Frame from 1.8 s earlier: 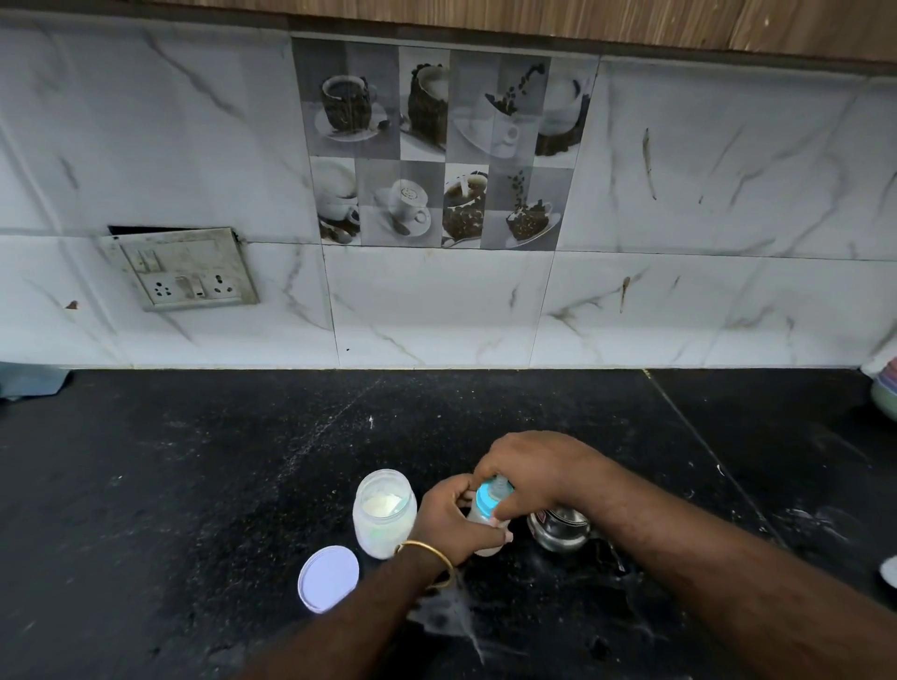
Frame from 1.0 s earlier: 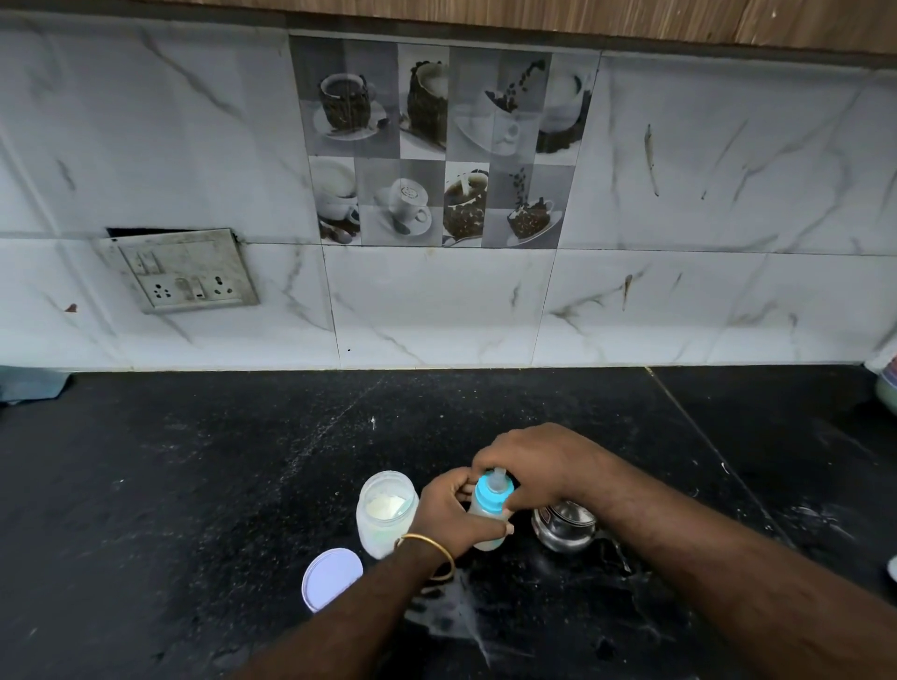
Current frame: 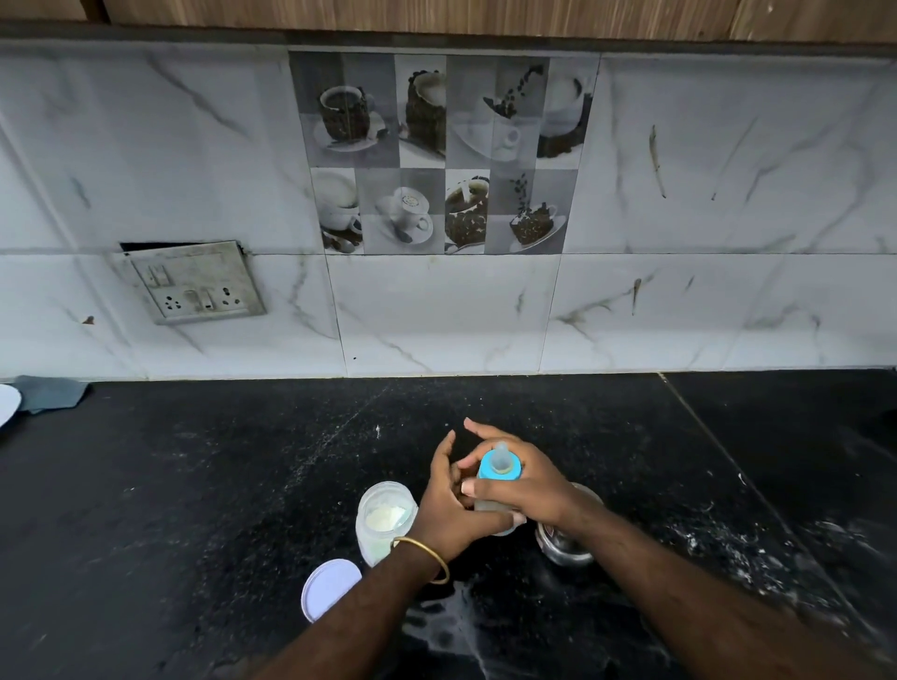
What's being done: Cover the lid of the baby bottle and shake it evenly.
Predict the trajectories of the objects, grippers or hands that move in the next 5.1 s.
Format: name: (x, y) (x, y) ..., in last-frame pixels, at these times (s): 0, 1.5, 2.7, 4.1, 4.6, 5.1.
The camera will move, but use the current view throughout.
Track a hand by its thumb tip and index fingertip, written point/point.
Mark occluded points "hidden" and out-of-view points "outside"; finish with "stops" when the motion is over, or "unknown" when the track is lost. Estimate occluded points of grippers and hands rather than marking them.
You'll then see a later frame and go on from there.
baby bottle with blue collar: (498, 487) (484, 473) (484, 466) (524, 402) (503, 429) (504, 474)
left hand: (517, 527)/(465, 438) (513, 512)/(502, 486) (522, 503)/(449, 440) (451, 470)/(461, 452) (449, 459)/(462, 459) (440, 465)/(450, 441)
right hand: (463, 489)/(460, 466) (458, 474)/(457, 467) (462, 483)/(481, 408) (506, 403)/(553, 351) (489, 424)/(524, 366) (479, 464)/(492, 398)

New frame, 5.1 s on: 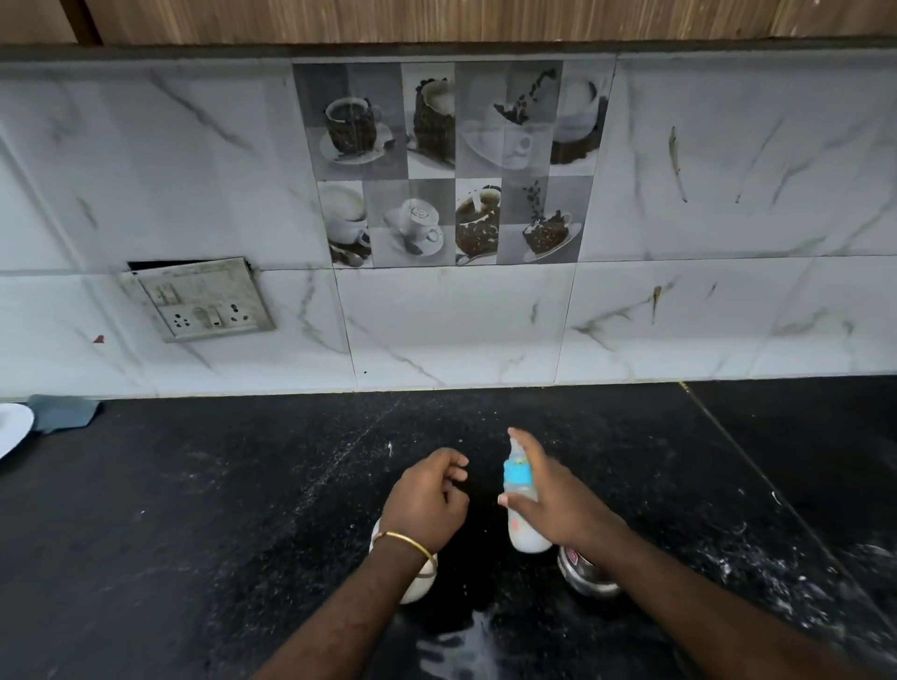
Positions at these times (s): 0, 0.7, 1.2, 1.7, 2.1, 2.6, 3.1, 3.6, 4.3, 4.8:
baby bottle with blue collar: (524, 502) (540, 430) (532, 443) (519, 481) (548, 421) (530, 460) (529, 489) (527, 456) (531, 458) (528, 490)
left hand: (457, 492)/(466, 466) (450, 477)/(465, 454) (450, 478)/(463, 454) (445, 485)/(461, 464) (445, 482)/(461, 461) (449, 483)/(468, 459) (454, 482)/(471, 451) stops
right hand: (498, 491)/(509, 419) (522, 434)/(568, 376) (523, 431)/(564, 374) (497, 466)/(516, 401) (534, 423)/(589, 375) (520, 445)/(559, 390) (511, 469)/(526, 404) (517, 448)/(554, 388) (524, 444)/(562, 390) (519, 465)/(541, 407)

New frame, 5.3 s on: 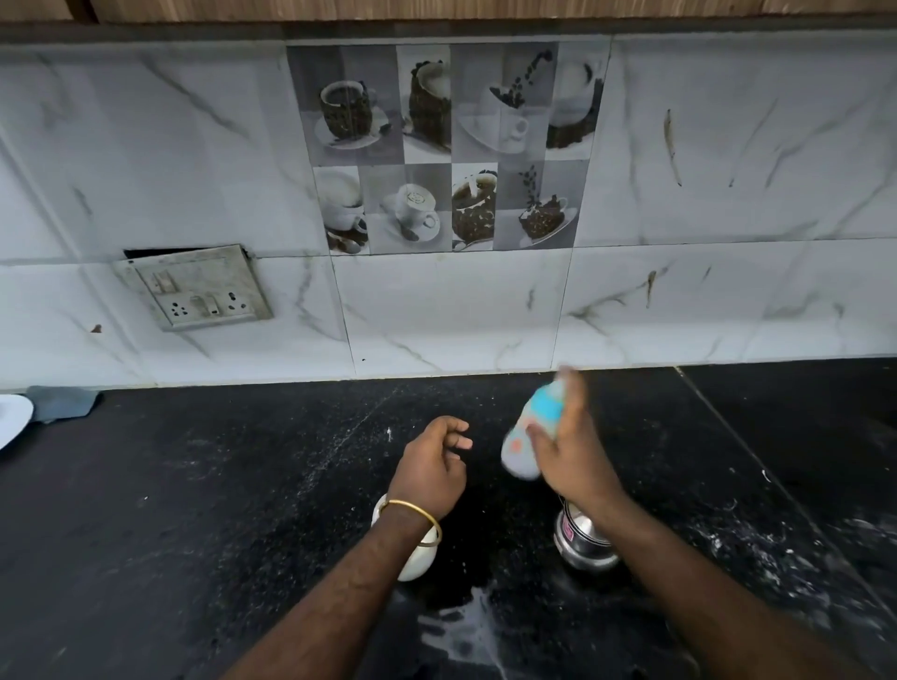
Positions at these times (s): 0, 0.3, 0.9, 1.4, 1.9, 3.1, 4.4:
baby bottle with blue collar: (533, 432) (527, 445) (520, 466) (521, 429) (529, 417) (555, 397) (543, 474)
right hand: (532, 422)/(567, 366) (526, 429)/(556, 374) (515, 449)/(533, 387) (529, 413)/(557, 363) (515, 408)/(551, 355) (543, 385)/(601, 349) (508, 450)/(534, 395)

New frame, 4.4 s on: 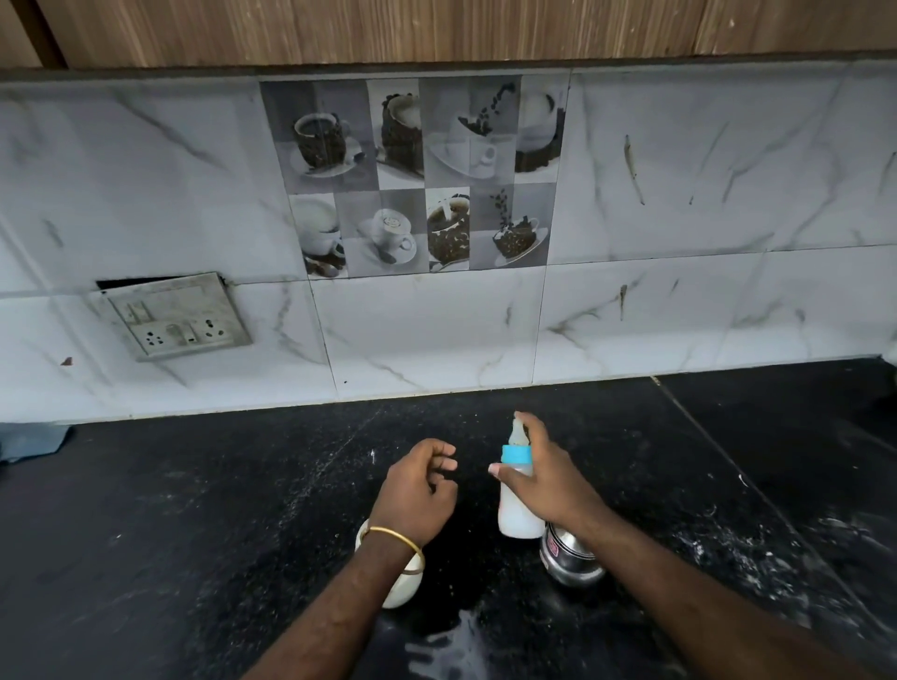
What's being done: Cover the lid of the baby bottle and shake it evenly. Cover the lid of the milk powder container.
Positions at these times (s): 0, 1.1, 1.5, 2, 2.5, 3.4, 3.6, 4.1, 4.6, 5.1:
baby bottle with blue collar: (520, 487) (507, 481) (496, 478) (497, 496) (502, 504) (491, 505) stops
round lavender lid: hidden hidden (330, 628) (330, 628) (330, 628) (330, 628) (330, 628) (316, 647) (285, 612) (371, 514)
clear milk powder jar: (399, 580) (399, 580) (399, 580) (399, 580) (399, 580) (399, 580) (399, 580) (399, 580) (399, 580) (368, 574)
left hand: (442, 485)/(455, 456) (460, 482)/(469, 454) (496, 522)/(485, 476) (509, 527)/(493, 492) (507, 535)/(497, 504) (424, 498)/(414, 455) (365, 512)/(356, 478) (267, 627)/(271, 597) (244, 593)/(262, 581) (385, 617)/(342, 518)
right hand: (491, 464)/(514, 407) (484, 475)/(518, 405) (476, 475)/(497, 431) (488, 494)/(496, 468) (487, 505)/(506, 484) (423, 468)/(448, 409) (362, 515)/(372, 465) (362, 647)/(300, 600) (311, 636)/(280, 580) (371, 548)/(385, 494)

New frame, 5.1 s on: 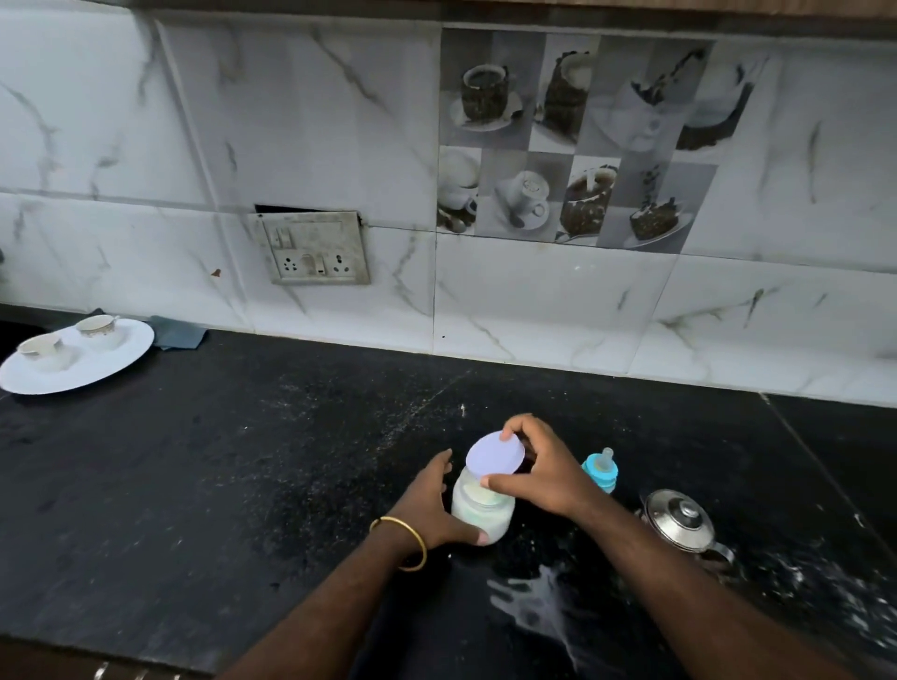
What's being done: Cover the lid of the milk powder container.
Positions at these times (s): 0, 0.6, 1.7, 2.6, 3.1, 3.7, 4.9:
round lavender lid: (495, 454) (489, 476) (480, 487) (483, 486) (483, 484) (491, 479) (504, 478)
clear milk powder jar: (482, 506) (483, 510) (480, 513) (482, 511) (482, 510) (490, 509) (504, 508)
left hand: (487, 548)/(447, 455) (501, 535)/(449, 449) (495, 540)/(461, 461) (495, 541)/(437, 434) (491, 542)/(448, 440) (513, 534)/(473, 443) (519, 516)/(491, 459)
right hand: (485, 485)/(501, 441) (490, 506)/(474, 440) (504, 523)/(456, 469) (490, 519)/(461, 466) (493, 516)/(464, 460) (511, 500)/(513, 428) (643, 535)/(670, 497)

